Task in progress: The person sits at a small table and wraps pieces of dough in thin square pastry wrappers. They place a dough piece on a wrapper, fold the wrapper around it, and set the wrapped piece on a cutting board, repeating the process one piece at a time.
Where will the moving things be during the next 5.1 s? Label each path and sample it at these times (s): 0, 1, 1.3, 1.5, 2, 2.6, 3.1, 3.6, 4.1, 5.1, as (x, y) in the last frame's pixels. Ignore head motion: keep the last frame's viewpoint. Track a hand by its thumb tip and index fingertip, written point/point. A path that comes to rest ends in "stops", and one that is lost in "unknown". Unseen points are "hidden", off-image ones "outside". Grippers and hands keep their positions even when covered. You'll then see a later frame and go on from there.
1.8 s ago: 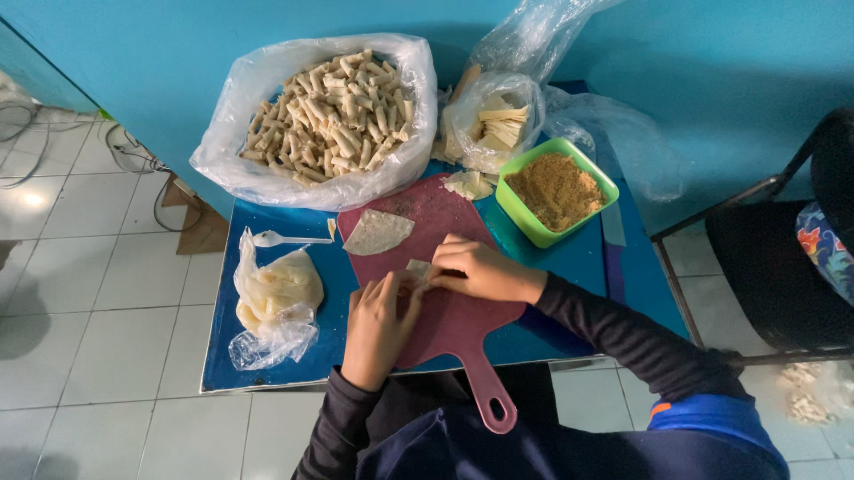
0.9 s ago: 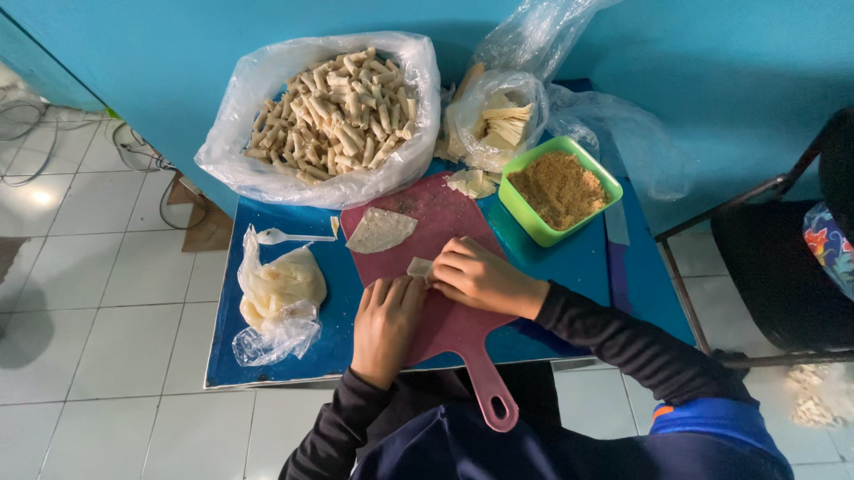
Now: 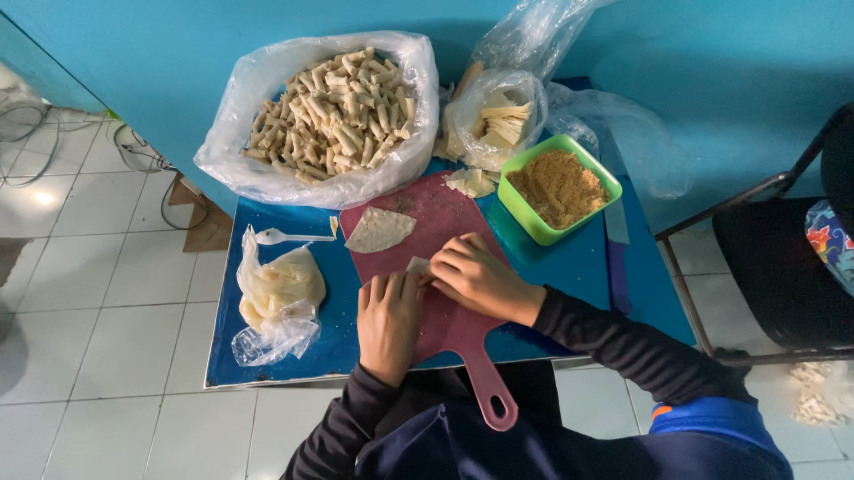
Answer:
small rolled pastry wrapper: (419, 271) (411, 256) (412, 255) (407, 249) (432, 237) hidden hidden hidden hidden hidden
left hand: (423, 289)/(416, 276) (398, 275)/(401, 241) (384, 264)/(383, 230) (385, 260)/(387, 243) (386, 244)/(385, 236) (385, 249)/(384, 237) (384, 251)/(384, 239) (385, 253)/(385, 241) (386, 263)/(394, 244) (363, 247)/(362, 243)
right hand: (439, 288)/(435, 276) (434, 271)/(416, 245) (434, 260)/(419, 245) (427, 260)/(415, 241) (446, 239)/(443, 237) (552, 190)/(554, 185) (553, 211)/(547, 200) (552, 211)/(548, 202) (557, 192)/(559, 189) (388, 231)/(384, 225)

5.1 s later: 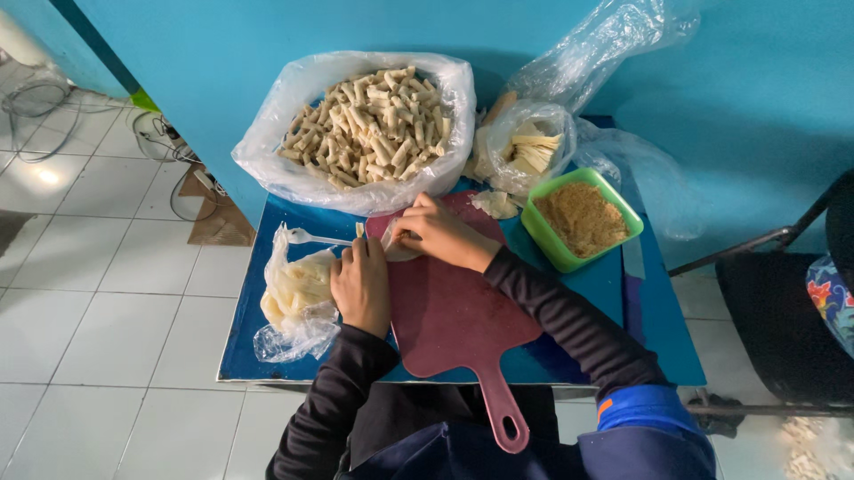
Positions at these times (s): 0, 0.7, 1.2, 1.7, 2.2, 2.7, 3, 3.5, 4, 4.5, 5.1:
fan-shaped pastry wrapper: (398, 243) (396, 240) (409, 238) (405, 236) (400, 235) (399, 235) (395, 231) (395, 228) (394, 230) (394, 226) (393, 222)
left hand: (375, 256)/(373, 253) (382, 241)/(364, 248) (395, 246)/(388, 237) (400, 251)/(401, 242) (395, 249)/(389, 236) (389, 245)/(382, 249) (401, 249)/(385, 239) (390, 242)/(389, 236) (393, 239)/(389, 226) (388, 245)/(394, 230) (383, 236)/(385, 210)
right hand: (400, 243)/(397, 238) (403, 240)/(403, 235) (432, 231)/(438, 225) (418, 232)/(424, 222) (415, 244)/(403, 238) (413, 262)/(403, 243) (403, 237)/(398, 231) (406, 242)/(400, 234) (405, 240)/(403, 229) (408, 238)/(403, 227) (406, 228)/(396, 215)

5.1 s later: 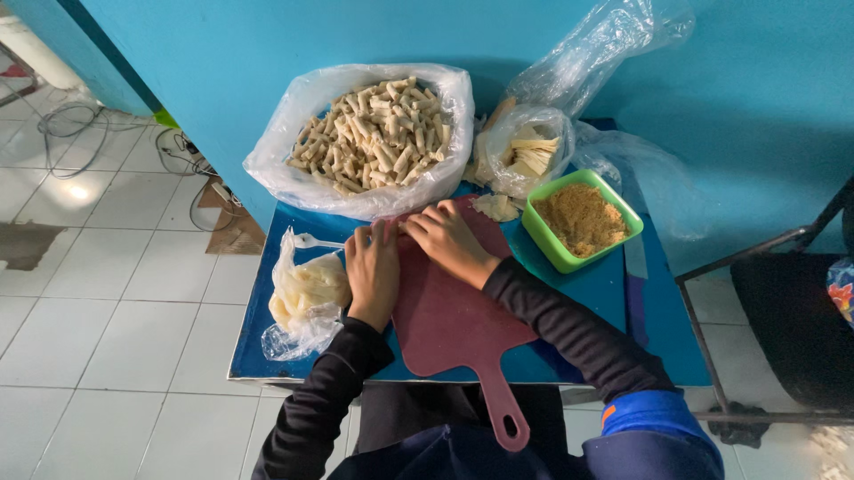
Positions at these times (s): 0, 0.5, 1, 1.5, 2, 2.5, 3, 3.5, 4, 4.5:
fan-shaped pastry wrapper: (400, 228) (397, 218) (404, 214) (426, 229) hidden hidden hidden hidden hidden hidden
stack of pastry wrappers: hidden hidden hidden hidden hidden (536, 151) (537, 134) (457, 254) (435, 247) (431, 252)
left hand: (390, 242)/(392, 216) (388, 241)/(392, 210) (387, 240)/(394, 205) (416, 238)/(418, 223) (418, 245)/(417, 221) (418, 248)/(423, 225) (418, 250)/(424, 228) (412, 239)/(439, 220) (410, 251)/(442, 230) (423, 262)/(442, 235)
right hand: (413, 234)/(403, 221) (417, 225)/(399, 209) (412, 215)/(404, 202) (438, 223)/(428, 223) (464, 118)/(470, 82) (529, 142)/(535, 132) (521, 104)/(531, 106) (450, 232)/(440, 233) (431, 286)/(431, 265) (447, 244)/(446, 242)

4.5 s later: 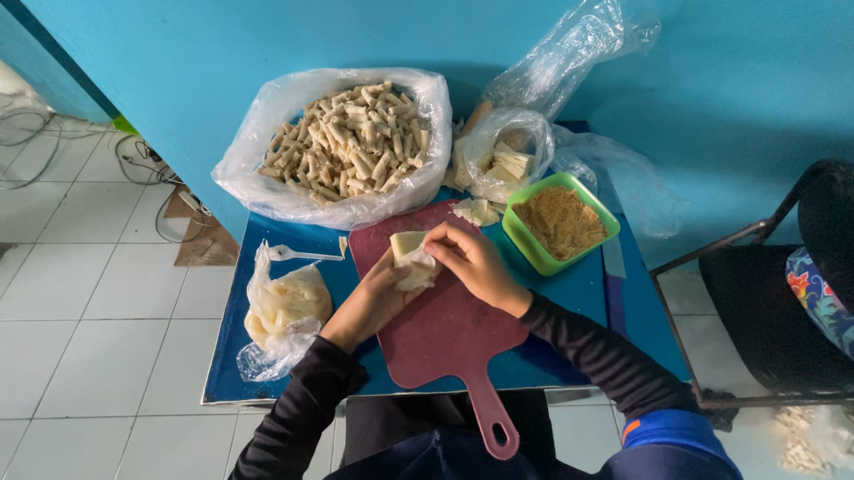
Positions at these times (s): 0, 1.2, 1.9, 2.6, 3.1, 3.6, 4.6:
stack of pastry wrappers: (412, 257) (390, 251) (391, 250) (389, 248) (365, 235) (379, 243) (385, 246)
thin translucent pastry wrapper: (422, 261) (454, 239) (452, 242) (452, 242) (452, 242) (452, 242) (442, 233)
torn pastry wrapper scraps: (476, 211) hidden (472, 196) (459, 187) (451, 184) (449, 179) (444, 179)
left hand: (404, 268)/(422, 240) (373, 252)/(388, 237) (372, 248)/(386, 233) (368, 245)/(380, 230) (353, 244)/(350, 220) (358, 248)/(370, 224) (362, 248)/(379, 226)
right hand: (428, 249)/(426, 247) (462, 213)/(453, 210) (474, 213)/(460, 197) (471, 204)/(461, 197) (456, 199)/(447, 191) (453, 193)/(450, 180) (446, 203)/(448, 201)

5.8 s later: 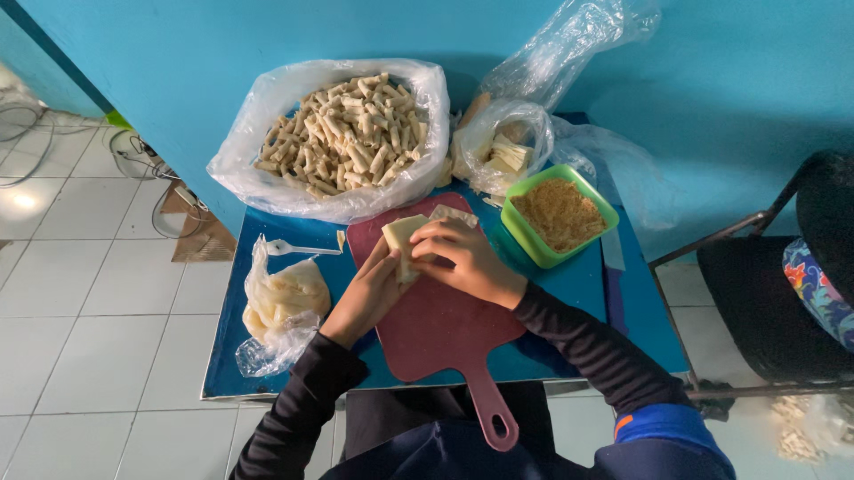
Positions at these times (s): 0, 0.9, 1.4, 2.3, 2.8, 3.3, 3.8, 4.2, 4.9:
stack of pastry wrappers: (406, 244) (406, 247) (411, 261) (417, 269) (417, 269) (417, 269) (417, 269) (414, 257) (437, 211)
thin translucent pastry wrapper: hidden (415, 263) (426, 234) (437, 228) (436, 218) (441, 229) (443, 230) (436, 223) hidden
left hand: (395, 250)/(409, 223) (393, 250)/(409, 227) (400, 250)/(413, 233) (419, 227)/(433, 222) (417, 215)/(421, 195) (422, 235)/(422, 221) (425, 238)/(428, 230) (408, 205)/(408, 206) (410, 219)/(427, 210)
right hand: (416, 268)/(417, 255) (422, 262)/(422, 256) (443, 227)/(437, 229) (459, 211)/(442, 211) (452, 209)/(452, 207) (452, 221)/(456, 213) (456, 221)/(458, 217) (430, 231)/(437, 220) (424, 247)/(431, 233)

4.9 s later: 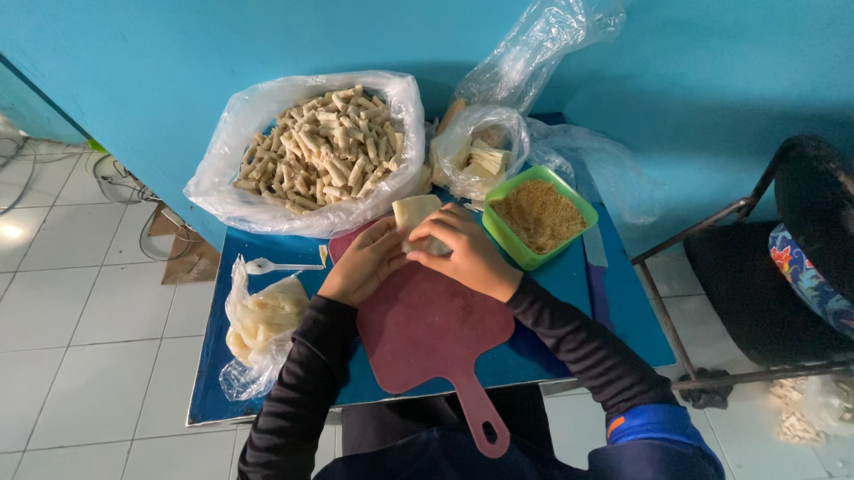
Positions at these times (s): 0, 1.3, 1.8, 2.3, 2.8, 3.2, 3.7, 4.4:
stack of pastry wrappers: (418, 220) (402, 285) (402, 285) (402, 285) (402, 285) (398, 271) (425, 239) (417, 230)
left hand: (396, 228)/(413, 217) (393, 222)/(420, 232) (410, 242)/(421, 219) (406, 247)/(402, 228) (412, 247)/(416, 239) (390, 216)/(391, 212) (415, 238)/(417, 238) (403, 236)/(411, 225)
right hand: (412, 255)/(417, 241) (443, 212)/(439, 208) (439, 213)/(429, 213) (439, 237)/(443, 221) (443, 237)/(448, 225) (415, 249)/(423, 230) (429, 229)/(428, 205) (423, 238)/(422, 232)

